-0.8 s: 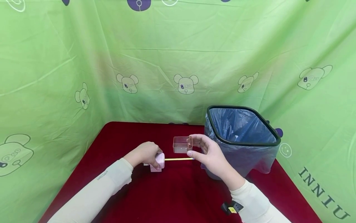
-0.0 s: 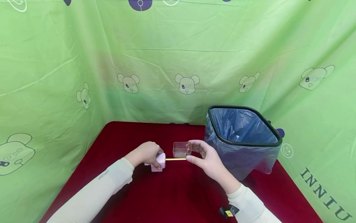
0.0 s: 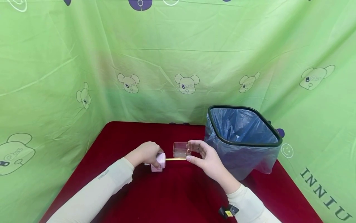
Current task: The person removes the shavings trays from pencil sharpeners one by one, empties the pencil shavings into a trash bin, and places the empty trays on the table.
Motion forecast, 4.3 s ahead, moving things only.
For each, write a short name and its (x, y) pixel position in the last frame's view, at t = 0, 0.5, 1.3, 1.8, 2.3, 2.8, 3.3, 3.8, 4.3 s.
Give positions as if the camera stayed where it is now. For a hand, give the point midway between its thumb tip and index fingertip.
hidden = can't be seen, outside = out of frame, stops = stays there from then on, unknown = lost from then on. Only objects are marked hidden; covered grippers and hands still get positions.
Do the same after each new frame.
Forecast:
clear plastic shavings tray: (182, 150) (180, 154) (179, 158) (179, 161) (178, 163) (177, 165) (176, 168) (176, 171) (177, 172)
right hand: (191, 151) (190, 156) (189, 159) (188, 162) (187, 164) (186, 166) (184, 169) (184, 171) (184, 172)

